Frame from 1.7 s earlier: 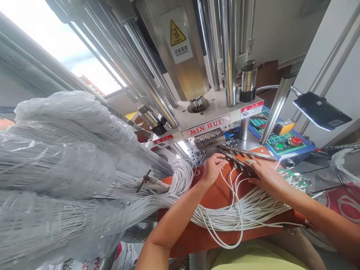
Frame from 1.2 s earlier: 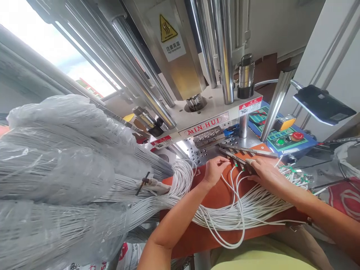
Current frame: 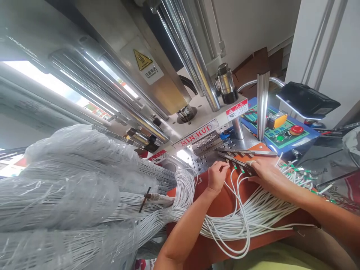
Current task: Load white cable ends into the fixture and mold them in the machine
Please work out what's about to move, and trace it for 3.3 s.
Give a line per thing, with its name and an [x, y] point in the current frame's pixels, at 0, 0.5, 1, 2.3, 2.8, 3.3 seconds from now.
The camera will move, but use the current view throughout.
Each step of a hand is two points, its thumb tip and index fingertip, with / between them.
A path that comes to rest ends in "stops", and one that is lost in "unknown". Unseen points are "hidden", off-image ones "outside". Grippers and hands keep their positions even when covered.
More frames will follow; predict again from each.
metal fixture bar: [241, 166] [238, 165] [237, 161] hidden hidden [216, 136]
small bunch of white cables: [238, 197] [236, 193] [236, 191] [211, 167] [209, 168] [216, 173]
left hand: [228, 166]/[230, 167] [229, 168]/[230, 156] [227, 166]/[226, 155] [197, 146]/[193, 143] [197, 145]/[196, 142] [209, 143]/[213, 141]
right hand: [251, 176]/[252, 172] [251, 176]/[248, 167] [250, 168]/[247, 161] unknown

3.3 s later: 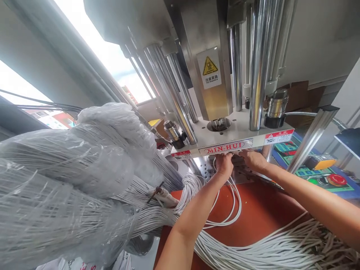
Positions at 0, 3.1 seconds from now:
left hand: [230, 158]/[234, 158] outside/[200, 261]

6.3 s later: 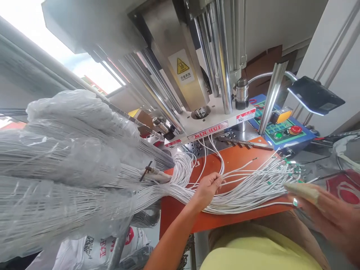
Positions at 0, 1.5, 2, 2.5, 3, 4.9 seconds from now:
small bunch of white cables: [229, 175] [252, 179] [249, 173] [251, 174] [255, 182] [253, 205]
left hand: [223, 177]/[225, 184] [255, 184]/[254, 193] [252, 181]/[251, 188] [254, 184]/[254, 192] [265, 190]/[261, 196] [285, 187]/[278, 193]

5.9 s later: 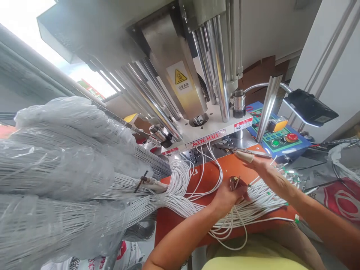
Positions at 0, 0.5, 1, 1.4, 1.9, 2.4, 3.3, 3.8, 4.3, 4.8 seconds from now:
metal fixture bar: [245, 151] [237, 155] [239, 166] stops
small bunch of white cables: [235, 214] [228, 210] [229, 205] [234, 199] [234, 201] [233, 202] [233, 197] stops
left hand: [251, 188]/[246, 188] [235, 179]/[236, 178] [236, 178]/[234, 179] [238, 177]/[238, 178] [241, 178]/[242, 177] [240, 177]/[240, 177] [232, 169]/[234, 168] [230, 167]/[227, 165] [233, 171]/[234, 171] [232, 172]/[235, 171]
right hand: [254, 166]/[239, 154] [252, 162]/[246, 160] [243, 174]/[242, 173] [242, 173]/[243, 173] [243, 171]/[247, 174] [242, 172]/[243, 173] [236, 175]/[236, 168] [238, 176]/[236, 166] [238, 176]/[235, 166] [238, 175]/[237, 168]

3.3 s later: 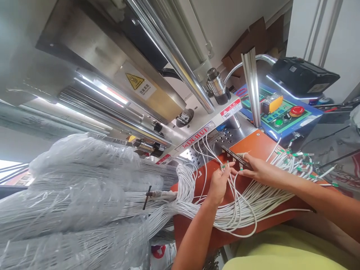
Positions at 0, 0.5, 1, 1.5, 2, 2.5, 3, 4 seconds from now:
small bunch of white cables: [237, 197] [234, 197] [236, 197] [236, 197] [236, 196] [234, 193] [233, 191] [232, 189]
left hand: [230, 166]/[235, 164] [229, 164]/[227, 162] [234, 168]/[235, 167] [233, 168]/[236, 167] [233, 167]/[234, 165] [223, 165]/[224, 158] [228, 164]/[227, 164] [224, 159]/[224, 158]

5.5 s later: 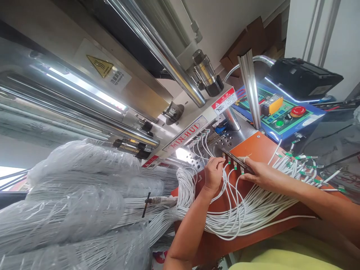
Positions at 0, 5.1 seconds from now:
metal fixture bar: [238, 161] [259, 171]
small bunch of white cables: [203, 150] [160, 200]
small bunch of white cables: [233, 195] [240, 185]
left hand: [222, 162]/[227, 160] [151, 179]/[153, 181]
right hand: [241, 175]/[236, 161] [256, 137]/[260, 139]

